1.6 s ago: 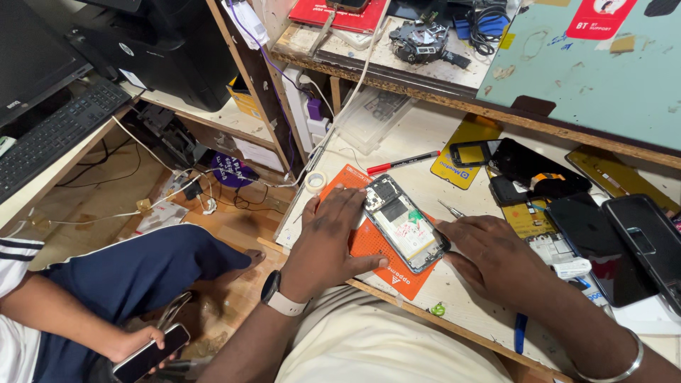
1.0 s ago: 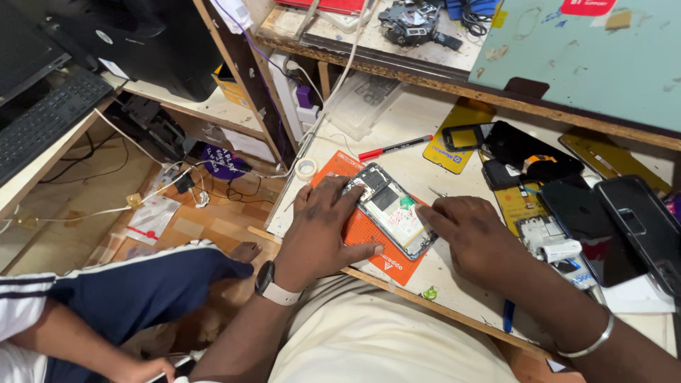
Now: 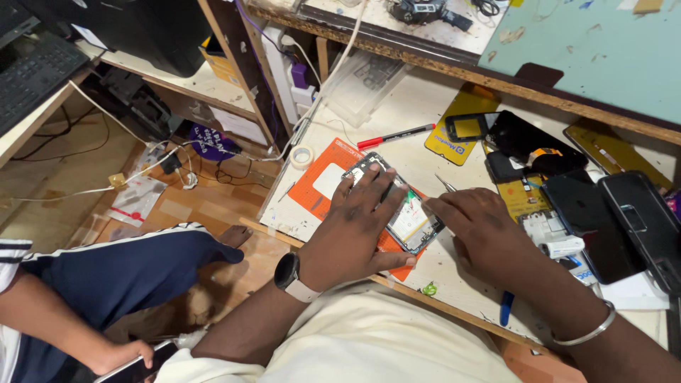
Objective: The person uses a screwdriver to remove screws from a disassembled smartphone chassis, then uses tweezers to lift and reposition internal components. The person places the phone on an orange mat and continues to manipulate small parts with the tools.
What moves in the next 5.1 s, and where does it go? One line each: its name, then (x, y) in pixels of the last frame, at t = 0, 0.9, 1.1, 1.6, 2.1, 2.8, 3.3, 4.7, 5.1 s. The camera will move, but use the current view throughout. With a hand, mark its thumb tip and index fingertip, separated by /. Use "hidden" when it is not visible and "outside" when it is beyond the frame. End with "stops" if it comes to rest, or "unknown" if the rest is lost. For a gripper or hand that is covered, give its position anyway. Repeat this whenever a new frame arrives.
opened smartphone chassis with white battery: (398, 206) (396, 203) (396, 203) (396, 203) (396, 203) (405, 209) (404, 221) stops
thin metal pry tool: hidden (156, 307) (201, 277) (331, 230) (396, 205) (468, 223) (457, 234) (436, 220) (430, 213)
left hand: (416, 262)/(403, 186) (222, 301)/(255, 270) (246, 250)/(302, 230) (389, 215)/(432, 192) (380, 185)/(403, 187) (389, 233)/(391, 183) (378, 250)/(393, 197) (377, 241)/(398, 204) (372, 236)/(395, 199)
right hand: (460, 237)/(431, 205) (462, 228)/(442, 192) (460, 226)/(445, 190) (437, 251)/(450, 215) (453, 241)/(462, 235) (473, 241)/(462, 215) (496, 273)/(467, 232) (464, 259)/(440, 216) (454, 250)/(433, 215)

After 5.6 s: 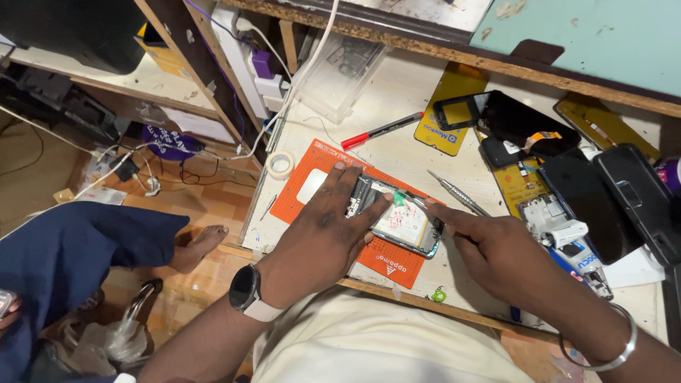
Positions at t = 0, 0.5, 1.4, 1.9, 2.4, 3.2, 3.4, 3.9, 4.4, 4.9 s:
thin metal pry tool: (422, 203) (427, 206) (425, 206) (431, 202) (523, 183) (459, 252) (446, 252) (455, 246) stops
right hand: (452, 238)/(426, 203) (463, 248)/(434, 206) (457, 243)/(430, 202) (461, 239)/(438, 205) (498, 204)/(489, 189) (439, 249)/(449, 243) (440, 249)/(451, 244) (438, 241)/(449, 237) (442, 243)/(449, 240) (447, 249)/(455, 241)

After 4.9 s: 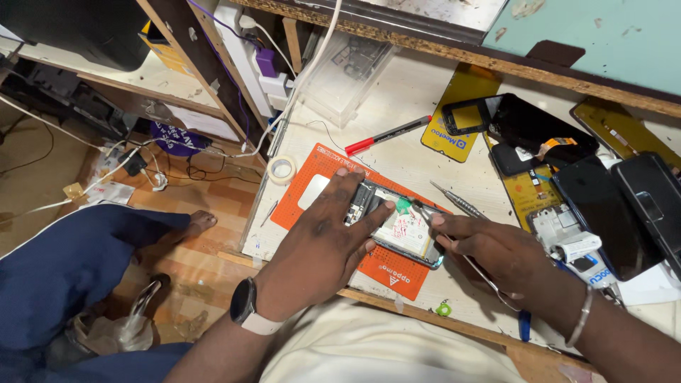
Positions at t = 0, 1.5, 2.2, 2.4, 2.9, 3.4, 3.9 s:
thin metal pry tool: (465, 257) (460, 255) (462, 257) (444, 253) (452, 252) (448, 255) (437, 252)
right hand: (453, 256)/(461, 248) (441, 249)/(436, 232) (442, 248)/(441, 233) (432, 248)/(419, 226) (435, 250)/(424, 225) (431, 250)/(428, 233) (423, 249)/(410, 227)

